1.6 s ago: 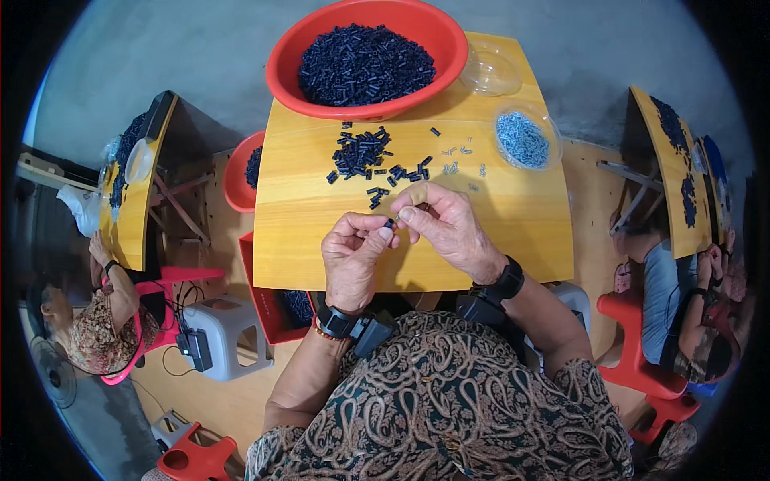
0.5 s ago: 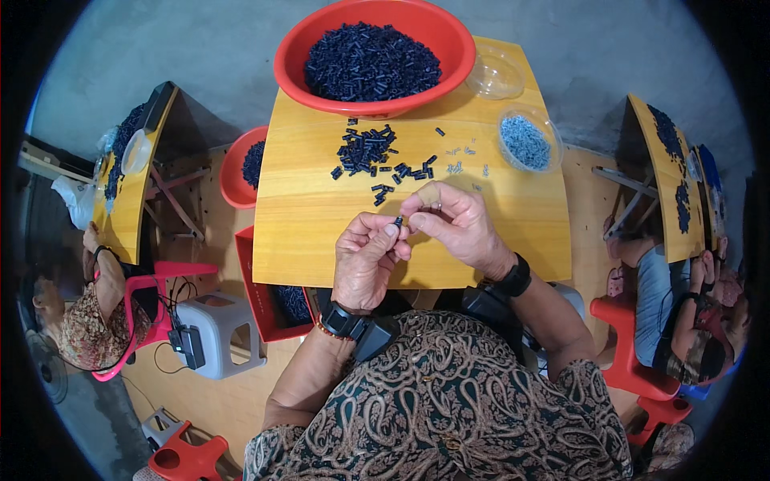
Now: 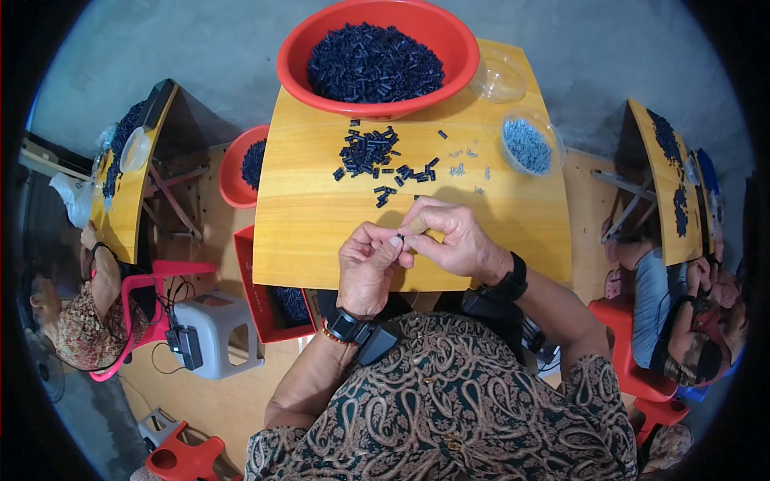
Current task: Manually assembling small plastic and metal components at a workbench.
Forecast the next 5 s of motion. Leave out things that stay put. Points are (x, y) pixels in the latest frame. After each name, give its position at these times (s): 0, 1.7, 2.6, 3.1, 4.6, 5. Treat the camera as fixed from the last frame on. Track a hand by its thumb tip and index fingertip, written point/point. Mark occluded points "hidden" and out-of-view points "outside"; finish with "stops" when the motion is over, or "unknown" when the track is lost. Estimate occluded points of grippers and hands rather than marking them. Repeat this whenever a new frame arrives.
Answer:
small dark blue plastic piece: (401, 238) (397, 225) (412, 227) (412, 231) (409, 233) (405, 236)
small dark blue plastic clip half: hidden (414, 216) (418, 223) (416, 229) (411, 231) (407, 228)
left hand: (394, 237)/(392, 235) (391, 231)/(394, 225) (404, 231)/(409, 228) (404, 233)/(410, 229) (399, 235)/(406, 234) (394, 235)/(403, 236)
right hand: (409, 240)/(403, 235) (420, 219)/(410, 210) (434, 218)/(423, 218) (428, 222)/(416, 222) (413, 248)/(409, 230) (413, 249)/(406, 230)

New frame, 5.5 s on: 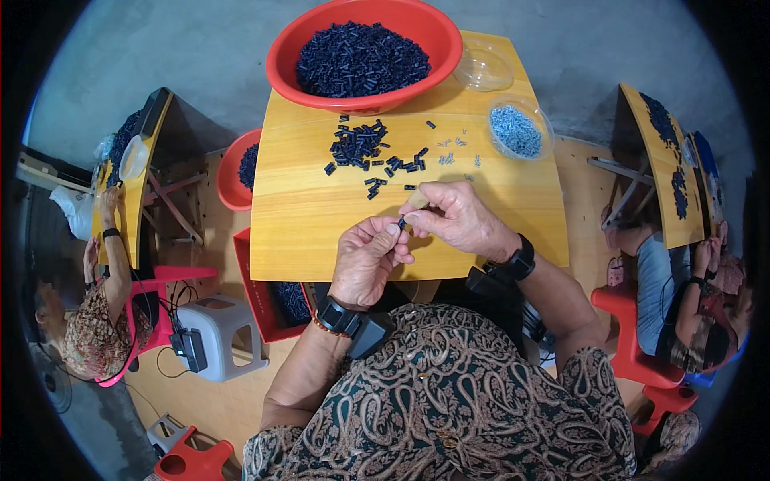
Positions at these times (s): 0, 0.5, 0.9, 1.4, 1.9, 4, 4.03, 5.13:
left hand: (390, 225)/(398, 227) (389, 220)/(400, 222) (396, 220)/(407, 224) (396, 228)/(401, 231) (386, 232)/(388, 236) (263, 297)/(263, 298) (260, 297)/(259, 299) (362, 206)/(355, 202)
right hand: (412, 219)/(408, 217) (412, 227)/(403, 206) (410, 234)/(403, 210) (403, 239)/(401, 227) (395, 248)/(392, 231) (467, 188)/(470, 186) (465, 190)/(468, 188) (471, 198)/(468, 197)

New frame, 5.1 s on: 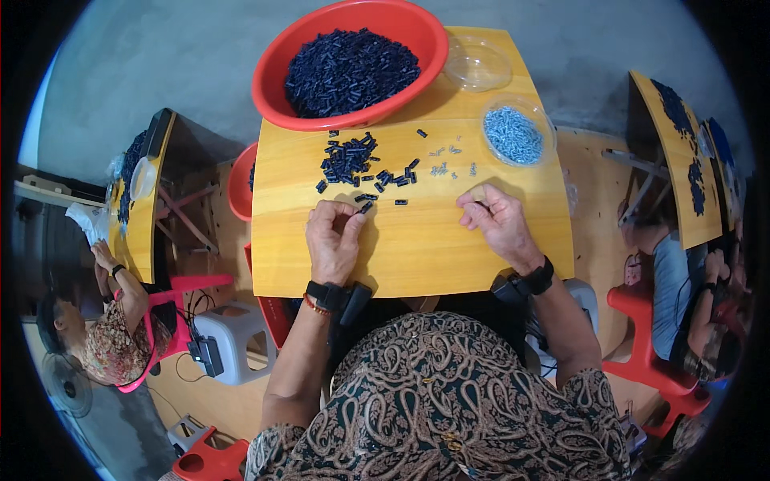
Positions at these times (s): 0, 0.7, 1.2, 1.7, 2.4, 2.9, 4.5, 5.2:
small dark blue plastic piece: (365, 208) (387, 233) (391, 235) (391, 237) (391, 247) (351, 226) hidden (363, 229)
left hand: (360, 219)/(353, 215) (380, 238)/(378, 233) (383, 238)/(385, 236) (380, 240)/(381, 241) (381, 242)/(382, 246) (349, 232)/(345, 229) unknown
right hand: (469, 207)/(466, 206) (407, 222)/(401, 218) (401, 229)/(396, 226) (400, 235)/(393, 234) (398, 252)/(391, 250) (397, 171)/(387, 164) (396, 152)/(400, 153) (395, 205)/(386, 200)

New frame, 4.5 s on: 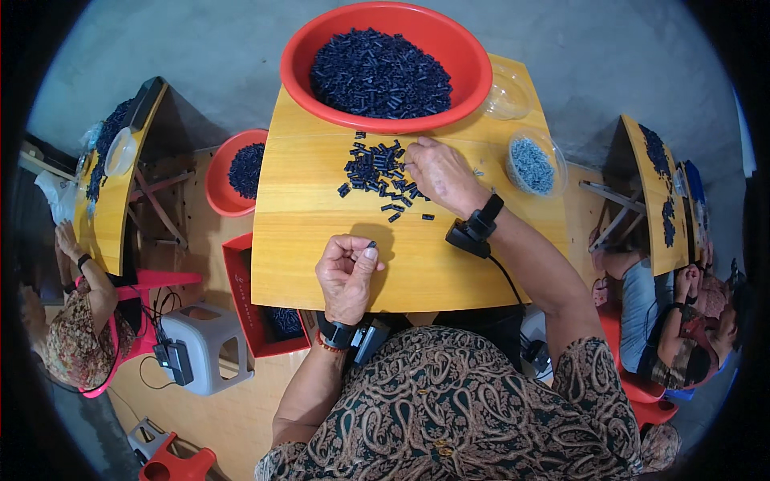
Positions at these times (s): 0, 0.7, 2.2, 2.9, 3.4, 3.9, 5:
small dark blue plastic piece: hidden (384, 242) (429, 250) (428, 249) (427, 245) (424, 248) hidden
small dark blue plastic clip half: hidden (425, 217) (434, 241) (432, 242) (430, 240) (426, 244) hidden
right hand: (415, 165)/(419, 166) (431, 221)/(421, 214) (442, 242)/(436, 235) (442, 261)/(436, 233) (434, 267)/(433, 234) (430, 262)/(438, 251) (413, 271)/(418, 260)

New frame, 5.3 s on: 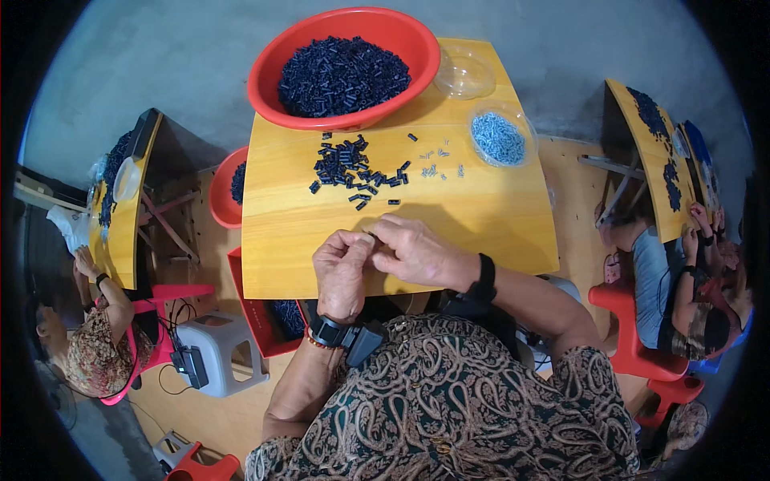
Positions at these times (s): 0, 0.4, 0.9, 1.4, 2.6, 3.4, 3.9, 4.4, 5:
small dark blue plastic piece: hidden (352, 200) (352, 200) (352, 200) (339, 226) (358, 235) (365, 237) (366, 239) (355, 236)
left hand: (363, 238)/(364, 241) (212, 286)/(210, 288) (246, 306)/(247, 305) (334, 215)/(335, 208) (336, 231)/(333, 219) (349, 238)/(347, 232) (357, 241)/(354, 236) (358, 243)/(357, 239) (355, 239)/(351, 235)
right hand: (376, 250)/(379, 239) (435, 154)/(431, 153) (426, 172)/(431, 168) (425, 240)/(421, 232) (432, 234)/(426, 232) (377, 232)/(369, 225) (377, 233)/(370, 228) (380, 239)/(374, 233) (384, 185)/(382, 179)

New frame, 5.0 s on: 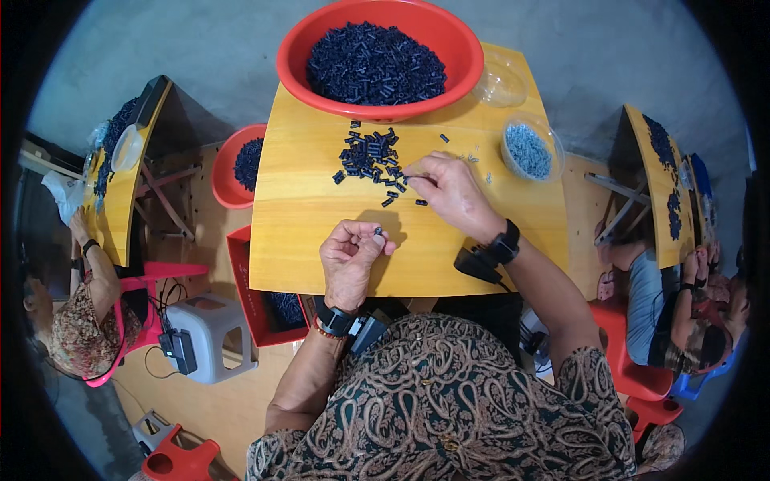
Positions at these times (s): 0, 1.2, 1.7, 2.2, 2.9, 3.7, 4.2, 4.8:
small dark blue plastic piece: (378, 231) (384, 229) (400, 228) (406, 228) (405, 229) (411, 240) (405, 227) (410, 238)
small dark blue plastic clip half: (405, 179) (421, 201) (409, 217) (411, 217) (410, 220) (413, 236) (407, 221) hidden
left hand: (379, 234)/(375, 229) (384, 233)/(382, 226) (399, 235)/(396, 228) (401, 237)/(401, 231) (404, 235)/(403, 230) (409, 245)/(409, 243) (397, 232)/(398, 228) (400, 238)/(405, 240)
right hand: (414, 182)/(412, 175) (431, 200)/(424, 191) (418, 220)/(411, 211) (420, 220)/(412, 211) (417, 222)/(410, 214) (421, 237)/(416, 234) (412, 247)/(402, 213) (410, 250)/(405, 234)

